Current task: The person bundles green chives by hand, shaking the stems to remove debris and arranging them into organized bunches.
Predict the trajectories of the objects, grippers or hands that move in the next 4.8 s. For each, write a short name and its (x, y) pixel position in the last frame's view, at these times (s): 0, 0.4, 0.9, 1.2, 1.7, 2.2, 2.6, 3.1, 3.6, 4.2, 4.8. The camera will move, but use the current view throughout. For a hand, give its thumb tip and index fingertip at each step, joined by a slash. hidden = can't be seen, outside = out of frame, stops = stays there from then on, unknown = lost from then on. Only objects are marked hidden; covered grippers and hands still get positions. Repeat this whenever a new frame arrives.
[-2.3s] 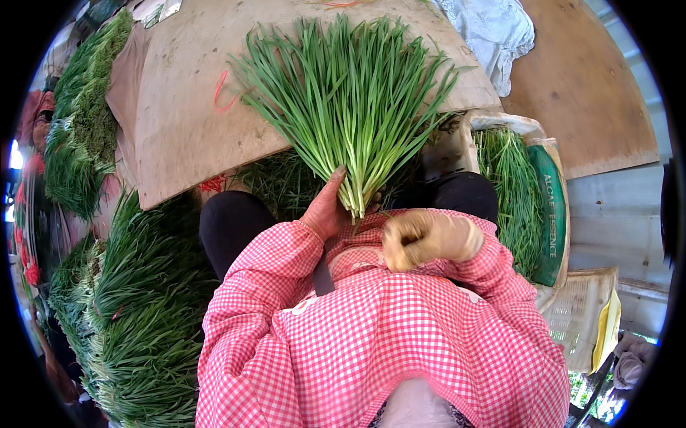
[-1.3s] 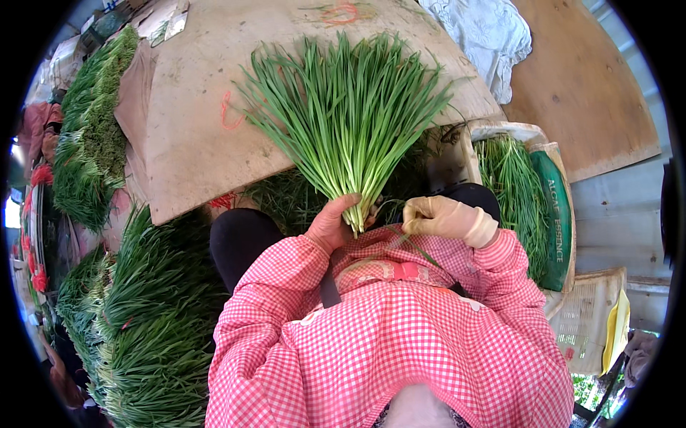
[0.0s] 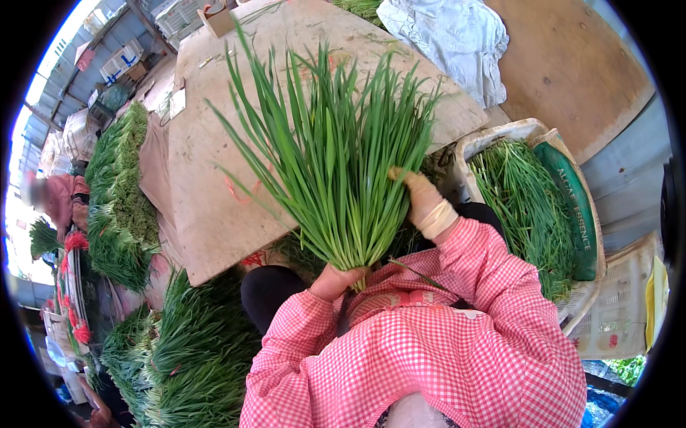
bunch of green chives: (338, 171) (332, 160) (320, 154) (311, 156) (341, 130) (355, 168) (343, 174) (341, 174) (351, 169) (345, 164) (352, 165)
left hand: (368, 266)/(371, 254) (356, 270)/(358, 254) (347, 262)/(347, 246) (343, 257)/(341, 241) (331, 229)/(305, 200) (350, 241)/(327, 219) (344, 254)/(359, 246) (349, 264)/(355, 246) (364, 272)/(367, 255) (373, 260)/(371, 241) (378, 263)/(376, 243)
right hand: (396, 170)/(387, 167) (461, 109)/(451, 111) (423, 225)/(416, 219) (391, 276)/(377, 233) (313, 232)/(308, 205) (346, 233)/(337, 227) (347, 246)/(339, 239) (365, 228)/(356, 233) (386, 173)/(386, 169) (400, 241)/(395, 235) (338, 205)/(345, 207)

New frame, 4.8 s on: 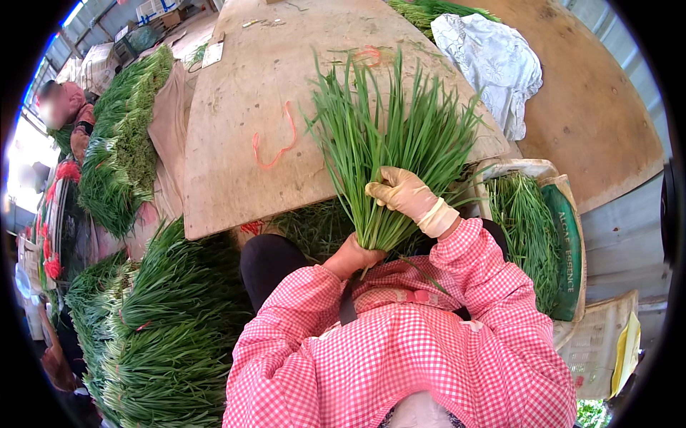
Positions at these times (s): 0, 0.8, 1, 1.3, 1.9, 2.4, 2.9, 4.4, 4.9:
bunch of green chives: (388, 155) (387, 160) (389, 161) (385, 158) (387, 163) (375, 163) (387, 154) (393, 160) (380, 154)
yellow-tipped chive leaf: hidden hidden hidden (366, 119) (269, 273) (355, 286) hidden hidden hidden
left hand: (387, 256)/(388, 236) (392, 254)/(392, 234) (392, 254)/(392, 234) (392, 254)/(393, 233) (387, 246)/(388, 229) (383, 241)/(385, 231) (383, 252)/(384, 231) (389, 262)/(393, 239) (382, 250)/(382, 236)
right hand: (368, 188)/(373, 193) (363, 184)/(373, 181) (362, 187)/(376, 187) (368, 195)/(376, 191) (343, 282)/(345, 291) (404, 292)/(407, 286) (402, 200)/(387, 175) (407, 141)/(403, 149) (463, 187)/(447, 199)

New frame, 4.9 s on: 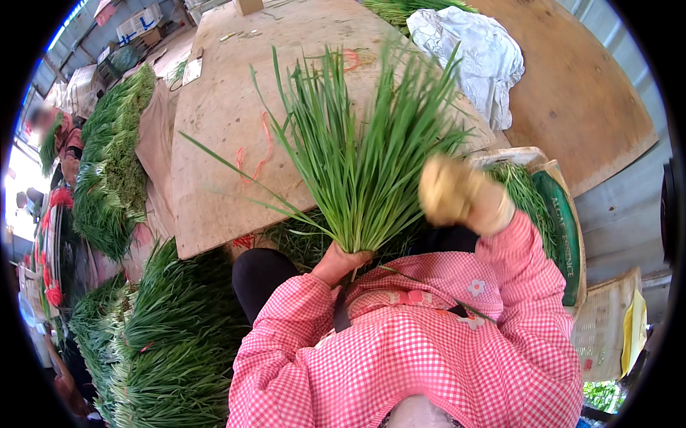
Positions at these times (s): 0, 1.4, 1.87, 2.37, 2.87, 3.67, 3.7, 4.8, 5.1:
bunch of green chives: (362, 158) (358, 172) (355, 161) stops
right hand: (445, 186)/(430, 199) (400, 215)/(393, 207) (351, 164)/(363, 156) (359, 137)/(363, 143) (353, 141)/(363, 139) (358, 135)/(356, 138) (356, 136)/(355, 139) (364, 137)/(364, 149) (459, 89)/(449, 100)

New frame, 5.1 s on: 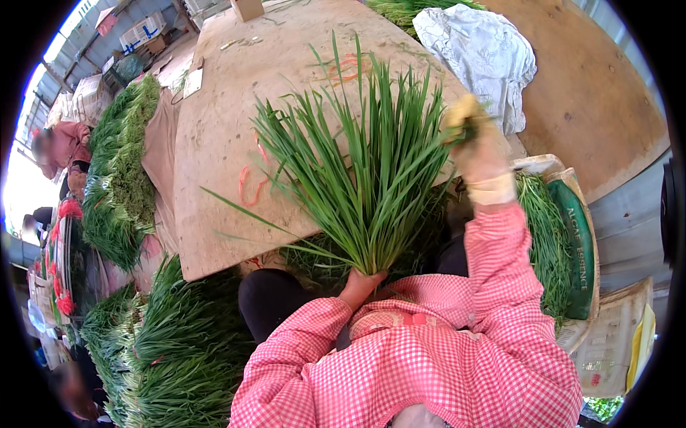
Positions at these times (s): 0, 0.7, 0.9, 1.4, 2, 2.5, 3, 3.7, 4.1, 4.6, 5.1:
bunch of green chives: (367, 171) (362, 172) (362, 172) (361, 179) (370, 202) (369, 200) (346, 203) (345, 138) (347, 81) (321, 101) (301, 169)
left hand: (386, 272)/(383, 260) (388, 273)/(389, 259) (386, 273)/(386, 263) (385, 268)/(389, 257) (388, 287)/(408, 279) (355, 265)/(374, 255) (346, 224)/(379, 209) (383, 211)/(376, 176) (356, 159)/(348, 121) (362, 176)/(360, 150) (318, 166)/(323, 156)
right hand: (476, 105)/(464, 118) (401, 225)/(391, 206) (402, 176)/(397, 169) (415, 237)/(419, 237) (405, 243)/(364, 257) (394, 246)/(374, 257) (395, 245)/(361, 277) (351, 198)/(343, 159) (342, 154)/(339, 121) (317, 163)/(317, 134) (316, 214)/(322, 183)

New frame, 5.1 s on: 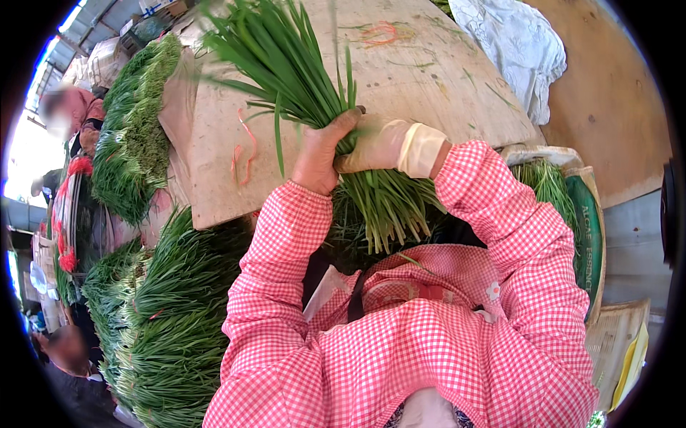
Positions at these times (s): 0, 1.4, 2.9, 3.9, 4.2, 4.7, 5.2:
bunch of green chives: (327, 118) (318, 141) (425, 191) (440, 215) (425, 186) (419, 184) (418, 183)
left hand: (346, 114)/(351, 107) (360, 184)/(350, 170) (410, 219)/(399, 193) (416, 238)/(410, 208) (412, 221)/(401, 199) (407, 218)/(396, 200) (405, 218)/(396, 202)
right hand: (339, 165)/(346, 136) (436, 188)/(437, 191) (390, 249)/(391, 254) (423, 265)/(411, 279) (421, 316)/(396, 278) (505, 407)/(416, 366) (505, 259)/(510, 223)

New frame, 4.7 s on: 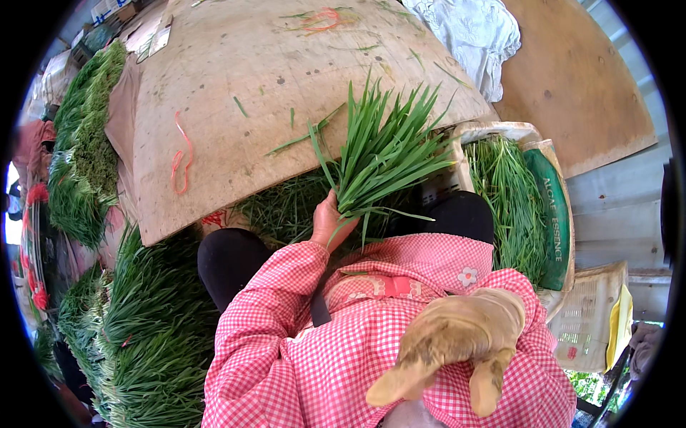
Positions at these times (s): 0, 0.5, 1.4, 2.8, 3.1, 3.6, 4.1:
bunch of green chives: (370, 171) (369, 170) (376, 176) (389, 183) (382, 183) (397, 189) (317, 128)
left hand: (360, 208)/(347, 190) (358, 208)/(348, 192) (362, 212)/(353, 193) (371, 219)/(361, 195) (362, 220)/(352, 193) (373, 226)/(364, 196) (343, 185)/(340, 170)
right hand: (493, 407)/(384, 380) (471, 247)/(474, 207) (411, 189)/(416, 172) (408, 200)/(407, 206) (489, 180)/(472, 192) (401, 238)/(400, 242) (443, 171)/(438, 156)

